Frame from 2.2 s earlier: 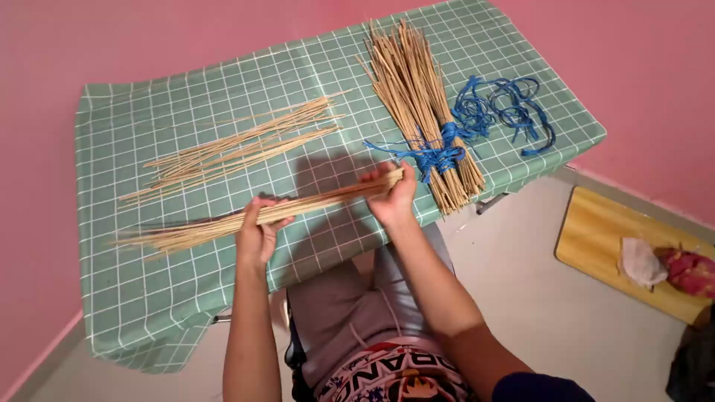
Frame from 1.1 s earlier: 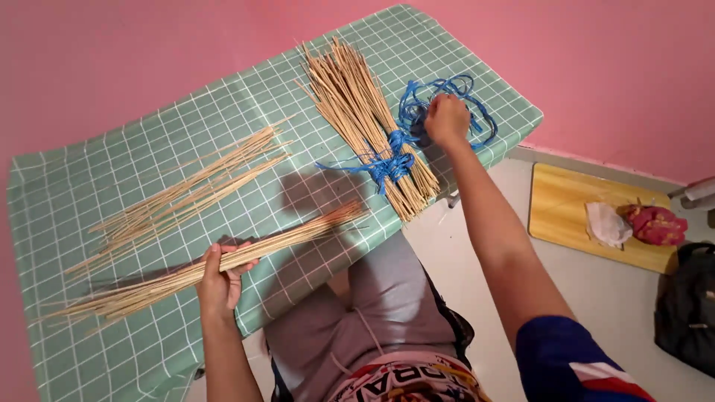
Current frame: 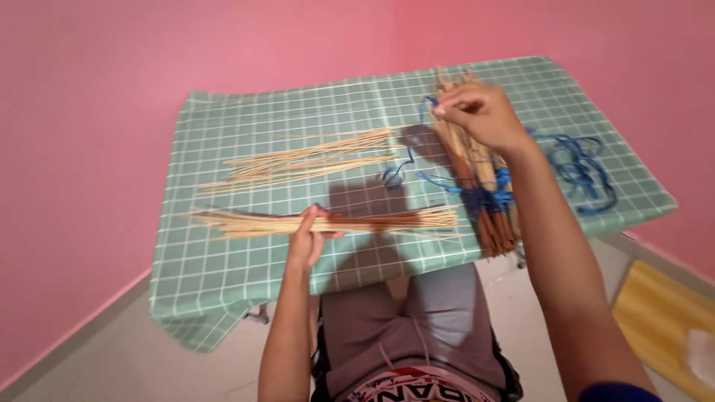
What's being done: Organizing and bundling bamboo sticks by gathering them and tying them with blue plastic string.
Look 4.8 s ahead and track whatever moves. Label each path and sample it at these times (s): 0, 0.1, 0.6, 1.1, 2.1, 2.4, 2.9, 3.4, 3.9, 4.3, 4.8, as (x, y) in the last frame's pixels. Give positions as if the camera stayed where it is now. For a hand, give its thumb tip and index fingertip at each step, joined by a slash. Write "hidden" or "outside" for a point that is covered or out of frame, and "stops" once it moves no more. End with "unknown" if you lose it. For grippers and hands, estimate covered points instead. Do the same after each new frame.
bunch of bamboo sticks: (324, 224) (323, 221) (316, 214) (316, 220) (320, 181) (330, 182) (315, 182) (308, 199) (320, 171) (324, 206) (301, 185)
blue plastic string: (409, 154) (391, 155) (427, 153) (414, 144) (372, 174) (353, 183) (351, 181) (355, 200) (342, 168) (355, 206) (344, 166)
left hand: (312, 207)/(321, 213) (314, 202)/(322, 208) (319, 195)/(329, 199) (308, 200)/(325, 208) (300, 171)/(320, 173) (295, 165)/(316, 176) (294, 166)/(311, 174) (287, 174)/(298, 191) (276, 161)/(290, 169) (283, 181)/(295, 194) (280, 170)/(291, 176)
right hand: (438, 118)/(438, 111) (431, 128)/(431, 121) (459, 111)/(454, 108) (446, 109)/(446, 102) (452, 184)/(445, 183) (456, 171)/(455, 179) (407, 241)/(385, 241) (450, 139)/(450, 142) (390, 219)/(388, 222) (446, 139)/(450, 151) (391, 244)/(380, 244)

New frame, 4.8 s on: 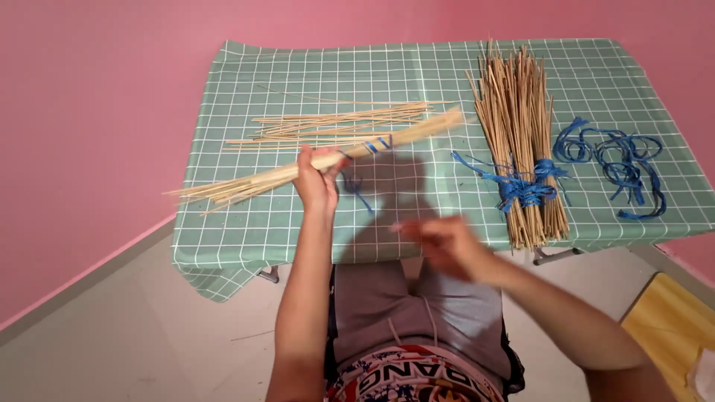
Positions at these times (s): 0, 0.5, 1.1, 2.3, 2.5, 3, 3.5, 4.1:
bunch of bamboo sticks: (324, 162) (323, 191) (353, 191) (362, 186) (375, 189) (371, 172) (365, 182) (356, 181)
blue plastic string: (373, 148) (386, 206) (396, 200) (407, 193) (407, 193) (429, 176) (437, 183) (427, 187)
left hand: (305, 144)/(315, 152) (320, 167)/(328, 182) (326, 161)/(337, 180) (331, 156)/(342, 174) (331, 161)/(344, 179) (370, 163)/(373, 163) (430, 187)/(423, 171) (414, 183)/(409, 177)
right hand: (414, 236)/(403, 234) (451, 151)/(447, 154) (442, 176)/(441, 174) (418, 226)/(421, 231) (440, 218)/(445, 175) (492, 159)/(472, 164) (475, 164)/(470, 170) (456, 181)/(446, 173)

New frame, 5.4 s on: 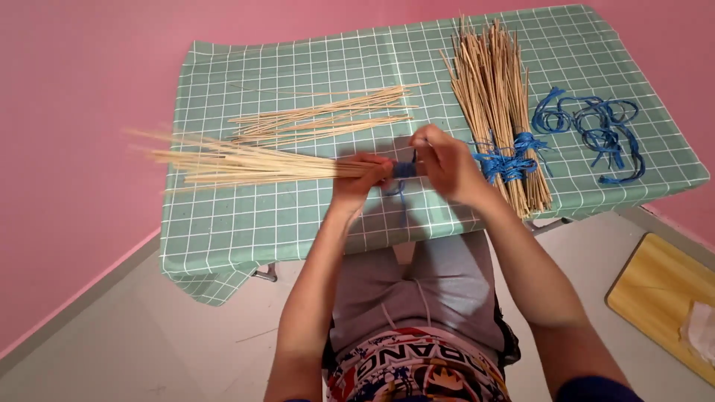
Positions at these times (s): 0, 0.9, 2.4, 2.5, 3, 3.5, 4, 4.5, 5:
blue plastic string: (404, 170) (408, 171) (384, 176) stops
right hand: (417, 144)/(411, 149) (414, 135)/(417, 138) (393, 151)/(391, 155) (392, 154)/(390, 156) (384, 164)/(385, 162) (383, 163)/(381, 158) (378, 165)/(379, 157) (380, 171)/(381, 158) (379, 184)/(376, 182)

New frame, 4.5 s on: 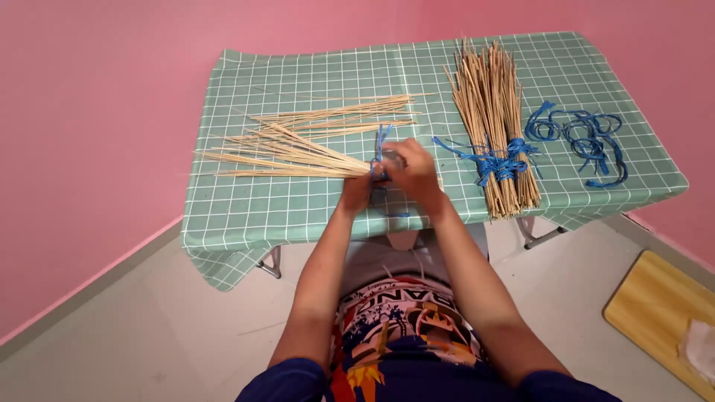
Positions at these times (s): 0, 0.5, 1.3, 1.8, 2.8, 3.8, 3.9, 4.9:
bunch of bamboo sticks: (324, 162) (327, 162) (316, 145) (326, 151) (315, 155) stops
blue plastic string: (381, 168) (384, 168) (390, 139) (379, 145) (382, 145) (383, 150) stops
left hand: (386, 165)/(380, 165) (385, 169)/(387, 168) (375, 135)/(370, 136) (367, 141)/(371, 138) (377, 138)/(375, 145) (380, 145)/(374, 146) stops
right hand: (379, 158)/(381, 147) (378, 170)/(375, 169) (418, 119)/(419, 118) (404, 123)/(408, 117) (388, 140)/(382, 131) (404, 129)/(409, 125) (414, 126)/(418, 125) (432, 124)/(434, 119)

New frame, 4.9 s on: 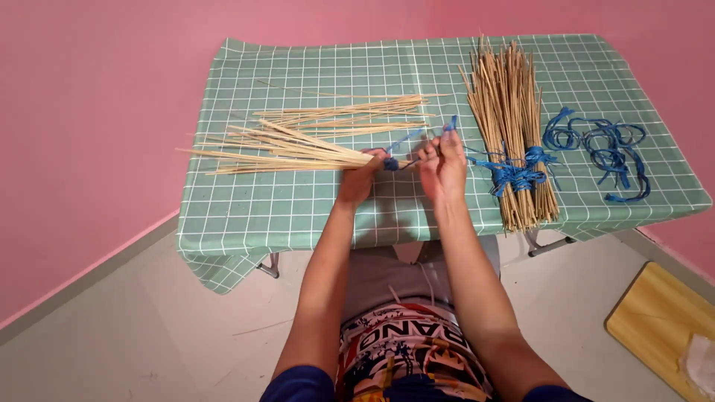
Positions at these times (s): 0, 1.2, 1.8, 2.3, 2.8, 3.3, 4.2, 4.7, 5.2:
left hand: (388, 153)/(385, 147) (382, 151)/(378, 140) (388, 156)/(382, 146) (386, 155)/(381, 155) (384, 150)/(379, 154) (386, 152)/(376, 156) (379, 153)/(370, 156) (370, 147)/(365, 154) (370, 147)/(365, 154)
right hand: (446, 131)/(448, 126) (382, 154)/(383, 146) (389, 154)/(396, 148) (386, 156)/(387, 149) (379, 158)/(379, 154) (389, 158)/(388, 148) (395, 156)/(399, 160) (424, 158)/(429, 157) (431, 158)/(437, 160)

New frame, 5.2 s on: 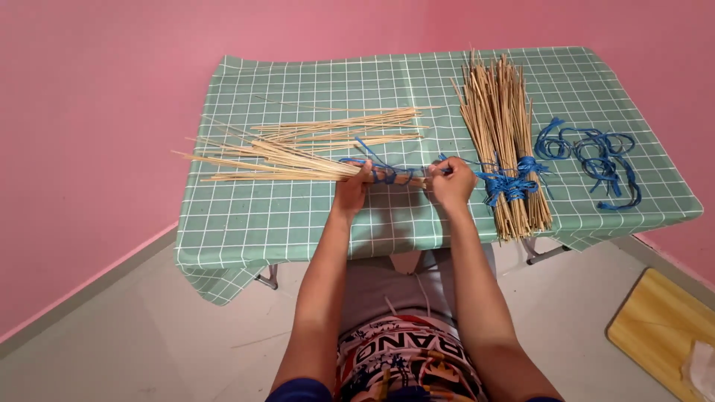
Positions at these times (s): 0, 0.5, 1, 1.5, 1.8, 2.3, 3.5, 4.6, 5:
bunch of bamboo sticks: (311, 166) (309, 165) (315, 164) (324, 168) (330, 174) (324, 175) (322, 176) (317, 173) (316, 173)
blue plastic string: (387, 174) (390, 174) (388, 177) (388, 173) (396, 163) (398, 164) (407, 163) (398, 170) (395, 169)
left hand: (370, 160)/(365, 167) (373, 162)/(365, 169) (365, 161)/(359, 168) (347, 151)/(363, 161) (342, 151)/(365, 159) (351, 153)/(367, 163) (357, 154)/(373, 166) (350, 153)/(363, 169) (348, 152)/(362, 169)
right hand: (431, 169)/(436, 171) (433, 171)/(439, 167) (393, 188)/(398, 163) (398, 185)/(395, 171) (414, 165)/(441, 138) (445, 159)/(450, 143) (425, 129)/(426, 125) (431, 134)/(438, 124) (422, 183)/(424, 143)

